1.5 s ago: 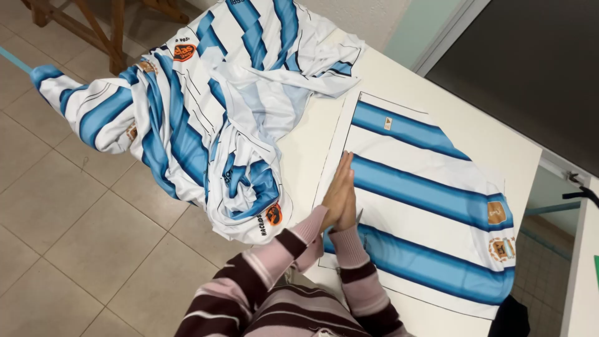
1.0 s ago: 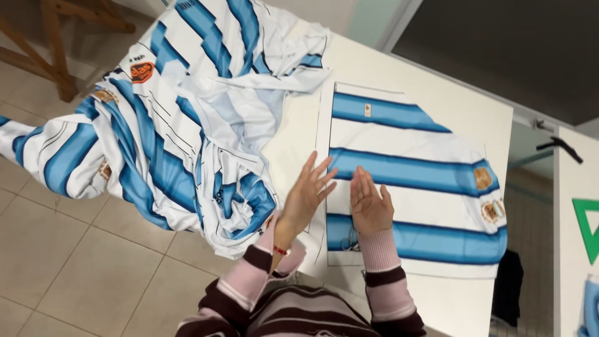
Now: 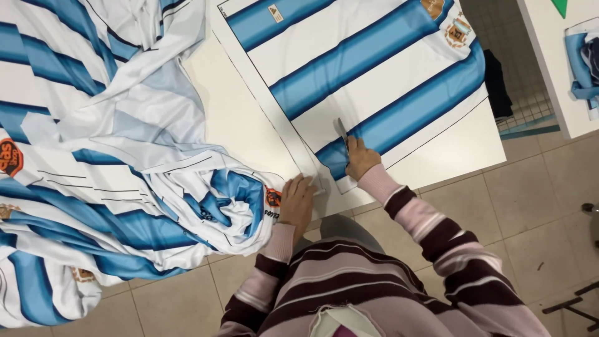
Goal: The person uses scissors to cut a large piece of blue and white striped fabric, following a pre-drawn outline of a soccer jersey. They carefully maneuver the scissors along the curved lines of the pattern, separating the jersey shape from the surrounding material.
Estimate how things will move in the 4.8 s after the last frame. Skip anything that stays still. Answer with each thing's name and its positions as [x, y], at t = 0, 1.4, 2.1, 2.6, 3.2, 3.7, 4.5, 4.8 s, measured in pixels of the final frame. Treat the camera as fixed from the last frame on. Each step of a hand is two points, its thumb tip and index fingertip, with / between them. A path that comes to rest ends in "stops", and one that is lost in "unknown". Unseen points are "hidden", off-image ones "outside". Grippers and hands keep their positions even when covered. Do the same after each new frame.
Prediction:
metal scissors: [344, 137] [380, 185] [343, 176] [343, 174] [343, 172] [343, 169] [342, 166] [340, 161]
white fabric offcut strip: [267, 103] [267, 103] [271, 95] [270, 93] [273, 93] [275, 94] stops
left hand: [311, 198]/[314, 188] [324, 182]/[319, 171] [315, 180]/[318, 167] [316, 176]/[317, 166] [318, 176]/[316, 168] [320, 179]/[317, 173] stops
right hand: [350, 167]/[351, 139] [379, 202]/[376, 194] [336, 183]/[346, 189] [333, 183]/[346, 188] [329, 176]/[342, 186] [329, 179]/[348, 187] [329, 173]/[346, 181] [326, 168]/[343, 178]

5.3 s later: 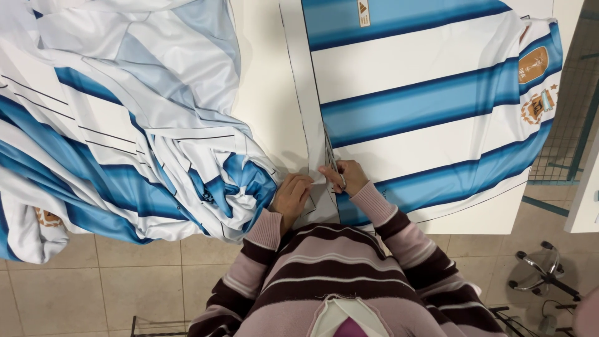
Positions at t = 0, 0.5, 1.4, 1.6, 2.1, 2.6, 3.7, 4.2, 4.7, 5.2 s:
metal scissors: [334, 162] [333, 155] [332, 146] [333, 146] [332, 137] [332, 135] [330, 119] [330, 114] [329, 102] [329, 100]
right hand: [319, 170]/[333, 181] [318, 159]/[331, 175] [317, 148]/[329, 164] [317, 148]/[331, 163] [317, 141]/[330, 158] [317, 141]/[331, 154] [314, 122]/[328, 140] [314, 119]/[330, 135] [314, 106]/[327, 125] [313, 105]/[329, 123]

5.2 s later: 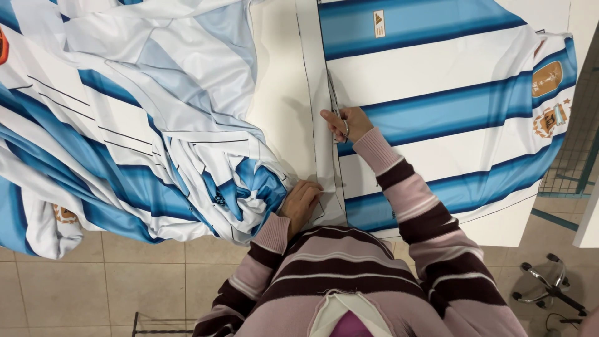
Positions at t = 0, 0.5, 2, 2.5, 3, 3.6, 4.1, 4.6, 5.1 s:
metal scissors: [336, 108] [335, 100] [406, 125] [440, 195] [361, 226] [329, 170] [327, 156] [326, 152] [326, 145]
blue and white striped jersey panel: [431, 114] [431, 114] [431, 114] [424, 138] [433, 141] stops
white fabric offcut strip: [319, 108] [320, 116] [306, 131] [290, 157] [300, 165] [300, 162] [303, 157] [304, 156] [307, 153]
left hand: [317, 197]/[318, 193] [318, 196]/[317, 193] [282, 165]/[276, 168] [277, 213]/[283, 203] [298, 162]/[304, 147] [300, 153]/[302, 146] [300, 154]/[305, 142] stops
right hand: [320, 112]/[335, 130] [318, 103]/[333, 121] [394, 134]/[412, 114] [420, 196]/[452, 177] [363, 234]/[359, 217] [324, 178]/[326, 185] [316, 162]/[324, 171] [312, 160]/[324, 171] [313, 151]/[322, 164]

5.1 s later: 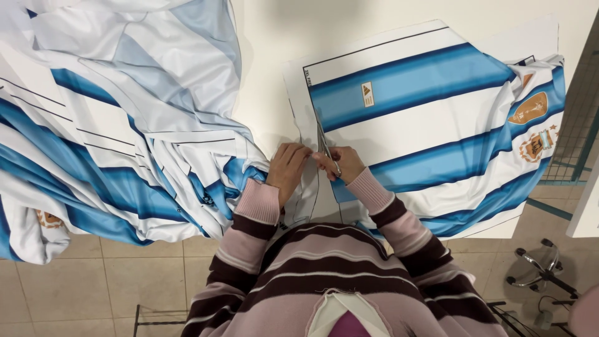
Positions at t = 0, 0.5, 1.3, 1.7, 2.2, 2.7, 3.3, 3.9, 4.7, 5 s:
metal scissors: [327, 150] [327, 147] [327, 139] [325, 129] [324, 126] [323, 120] [322, 111] [320, 104] [318, 93] [318, 92]
white fabric offcut strip: [308, 159] [309, 162] [311, 159] [311, 154] [311, 152] [311, 151] [312, 149] stops
right hand: [314, 156]/[323, 168] [313, 155]/[324, 168] [313, 147]/[329, 161] [310, 137]/[323, 151] [310, 133]/[324, 147] [308, 129]/[324, 142] [305, 119]/[322, 135] [303, 110]/[319, 127] [302, 103]/[319, 119] [302, 103]/[321, 117]

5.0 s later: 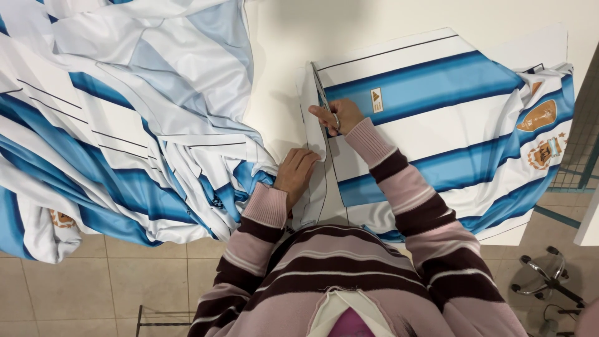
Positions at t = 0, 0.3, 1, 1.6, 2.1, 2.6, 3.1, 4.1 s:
metal scissors: [324, 98] [323, 97] [401, 148] [434, 178] [348, 95] [514, 186] [507, 64] [398, 198]
blue and white striped jersey panel: [442, 144] [442, 144] [442, 144] [420, 155] [369, 94] [441, 135] [446, 82] [466, 107]
white fabric offcut strip: [317, 150] [318, 149] [180, 135] hidden hidden hidden hidden hidden
left hand: [314, 165]/[317, 157] [314, 165]/[318, 157] [135, 137]/[130, 135] [373, 134]/[383, 105] [304, 117]/[289, 90] [375, 116]/[364, 116] outside [364, 102]/[376, 77]
right hand: [308, 109]/[326, 123] [306, 108]/[325, 122] [387, 149]/[397, 140] [418, 176]/[455, 173] [340, 110]/[355, 78] [491, 178]/[502, 177] [477, 73]/[523, 51] [398, 202]/[404, 188]

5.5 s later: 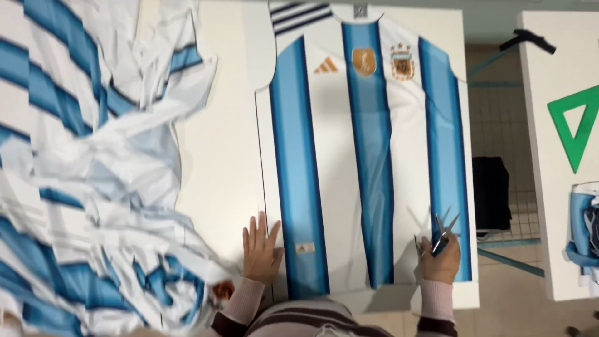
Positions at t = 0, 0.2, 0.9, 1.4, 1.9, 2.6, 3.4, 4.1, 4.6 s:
metal scissors: [438, 234] [439, 229] [349, 292] [291, 335] [282, 334] [285, 333] [284, 323] [283, 323] [281, 316]
blue and white striped jersey panel: [365, 154] [353, 159] [340, 206] [349, 235] [349, 239] [346, 236] stops
left hand: [284, 245]/[276, 219] [269, 254]/[251, 231] [269, 299]/[257, 310] [270, 310]/[272, 310] [269, 308]/[271, 311] [269, 307]/[272, 309] [269, 308]/[272, 309] [267, 292]/[269, 289] [267, 295]/[270, 294]
right hand: [423, 240]/[448, 231] [422, 230]/[448, 224] [344, 297]/[342, 287] outside outside outside [270, 336]/outside outside [268, 332]/[275, 332]

